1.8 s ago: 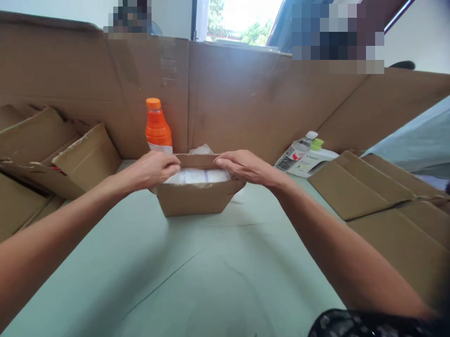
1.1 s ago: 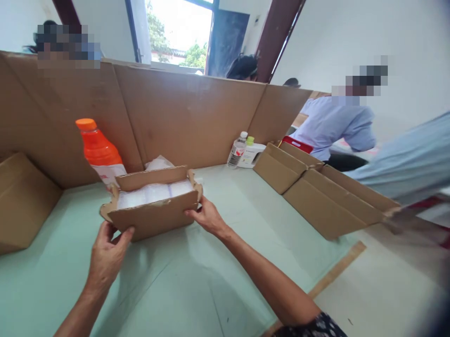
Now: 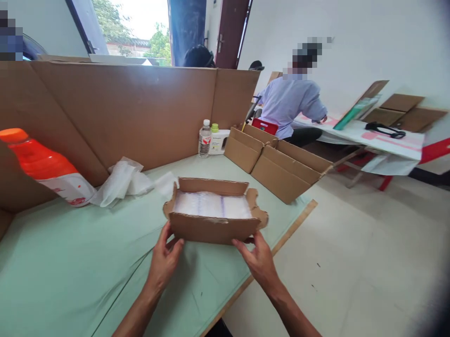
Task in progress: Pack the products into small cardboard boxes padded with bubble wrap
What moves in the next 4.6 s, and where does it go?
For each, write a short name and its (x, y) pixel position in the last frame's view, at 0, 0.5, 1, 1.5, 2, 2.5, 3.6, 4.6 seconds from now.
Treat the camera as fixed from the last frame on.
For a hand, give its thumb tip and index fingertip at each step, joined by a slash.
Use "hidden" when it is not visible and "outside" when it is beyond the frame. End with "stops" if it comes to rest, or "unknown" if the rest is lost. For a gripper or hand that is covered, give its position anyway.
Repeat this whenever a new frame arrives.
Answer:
small cardboard box with bubble-wrapped contents: (213, 213) (246, 204) (243, 158) (238, 157) (235, 154) hidden (120, 183) (120, 183)
bubble wrap strip: hidden hidden hidden hidden hidden hidden (66, 303) (113, 257)
left hand: (182, 235)/(175, 219) (212, 215)/(203, 202) (207, 243)/(210, 231) (211, 245)/(216, 236) (212, 244)/(216, 233) (152, 286)/(161, 273) (92, 311)/(89, 317) outside
right hand: (235, 237)/(240, 228) (252, 233)/(256, 217) (242, 176)/(266, 164) (239, 172)/(257, 164) (227, 188)/(232, 182) unknown

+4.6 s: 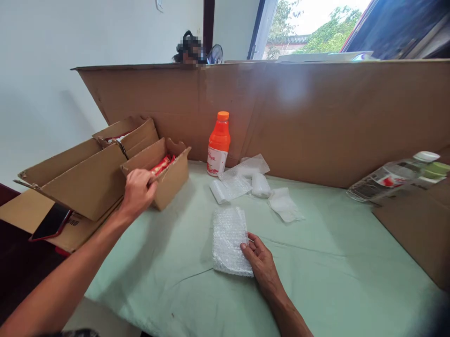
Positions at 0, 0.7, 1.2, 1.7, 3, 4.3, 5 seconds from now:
small cardboard box with red snack packets: (160, 173) (165, 245) (194, 237) (223, 228) (242, 204) (249, 191) (249, 191)
bubble wrap strip: (231, 241) (243, 241) (274, 229) (296, 241) (223, 252) (242, 282) (231, 291)
left hand: (154, 181)/(156, 183) (142, 272)/(135, 268) unknown
right hand: (241, 242)/(240, 234) (222, 285)/(214, 252) (285, 260)/(273, 243) (269, 270)/(264, 240) (268, 242)/(269, 227) (286, 271)/(267, 260) (245, 333)/outside

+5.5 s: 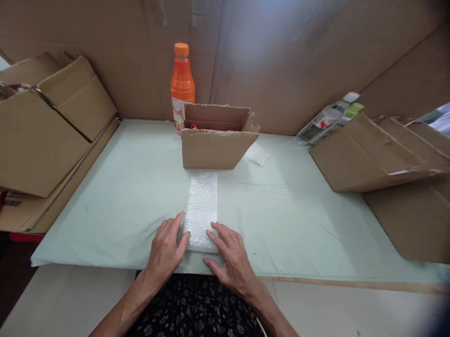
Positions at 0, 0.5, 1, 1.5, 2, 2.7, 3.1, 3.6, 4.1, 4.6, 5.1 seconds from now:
small cardboard box with red snack packets: (217, 139) (217, 139) (217, 139) (217, 139) (217, 139) (220, 141) (219, 131) (217, 139) (235, 149) (249, 181) (383, 224)
bubble wrap strip: (202, 213) (196, 216) (189, 221) (193, 235) (199, 240) (220, 141) (210, 151) hidden hidden hidden hidden
left hand: (185, 233)/(187, 213) (184, 233)/(188, 223) (182, 231)/(183, 219) (183, 235)/(185, 220) (189, 237)/(195, 231) (195, 155)/(205, 153) (197, 148)/(207, 142) (194, 154)/(186, 144) (207, 164)/(201, 156) (214, 197)/(207, 190) (300, 204)/(298, 197)
right hand: (210, 252)/(207, 233) (213, 243)/(208, 231) (206, 241)/(200, 227) (204, 238)/(203, 221) (211, 238)/(204, 231) (234, 122)/(232, 125) (223, 144)/(223, 149) (257, 156)/(270, 142) (252, 166)/(256, 161) (273, 208)/(276, 202) (357, 252)/(357, 238)

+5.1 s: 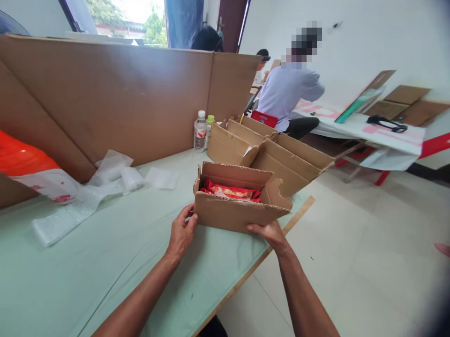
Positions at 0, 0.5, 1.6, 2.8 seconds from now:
small cardboard box with red snack packets: (238, 200) (285, 187) hidden (236, 183)
small cardboard box with white product carton: outside outside outside (58, 329)
long bubble wrap strip: (161, 178) (161, 178) hidden (49, 224)
left hand: (197, 213)/(198, 204) (261, 217)/(259, 194) (18, 332)/(22, 305) unknown
right hand: (245, 224)/(247, 209) (276, 207)/(305, 200) unknown

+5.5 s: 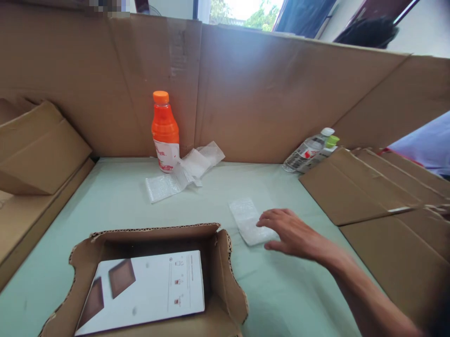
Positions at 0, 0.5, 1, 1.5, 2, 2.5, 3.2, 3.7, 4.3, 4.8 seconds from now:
small cardboard box with white product carton: hidden (198, 206) (206, 185) (203, 191) stops
long bubble wrap strip: (250, 221) (264, 242) (264, 242) (244, 246) (223, 281) (212, 292) (209, 288) (196, 265) (189, 320) (197, 316)
right hand: (263, 240)/(253, 226) (225, 227)/(222, 213) (230, 210)/(226, 196) (250, 292)/(236, 281) (238, 259)/(241, 243) (219, 241)/(220, 223) (219, 234)/(221, 220) (207, 250)/(205, 234) outside (190, 262)/(182, 244)

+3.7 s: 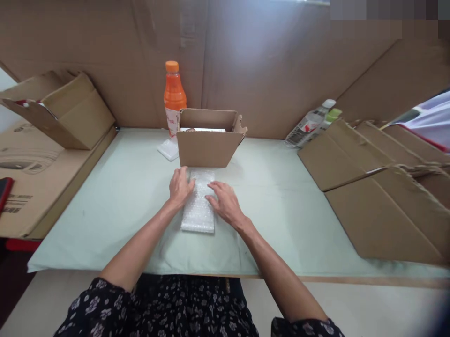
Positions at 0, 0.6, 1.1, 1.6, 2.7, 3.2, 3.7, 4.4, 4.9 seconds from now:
long bubble wrap strip: (199, 201) (192, 225) (198, 227) (191, 223) (195, 206) (190, 212) (188, 218) (188, 224) (181, 238)
left hand: (192, 179)/(191, 171) (195, 191)/(200, 189) (196, 251)/(205, 241) (177, 236)/(187, 230) (180, 231)/(183, 216) (182, 237)/(186, 224) (179, 241)/(184, 229) (180, 230)/(181, 220) (176, 238)/(171, 221)
right hand: (208, 194)/(207, 184) (187, 290)/(190, 282) (194, 202)/(189, 190) (221, 283)/(200, 266) (200, 247)/(195, 236) (204, 241)/(201, 229) (203, 243)/(198, 232) (200, 247)/(194, 235) (195, 240)/(192, 234)

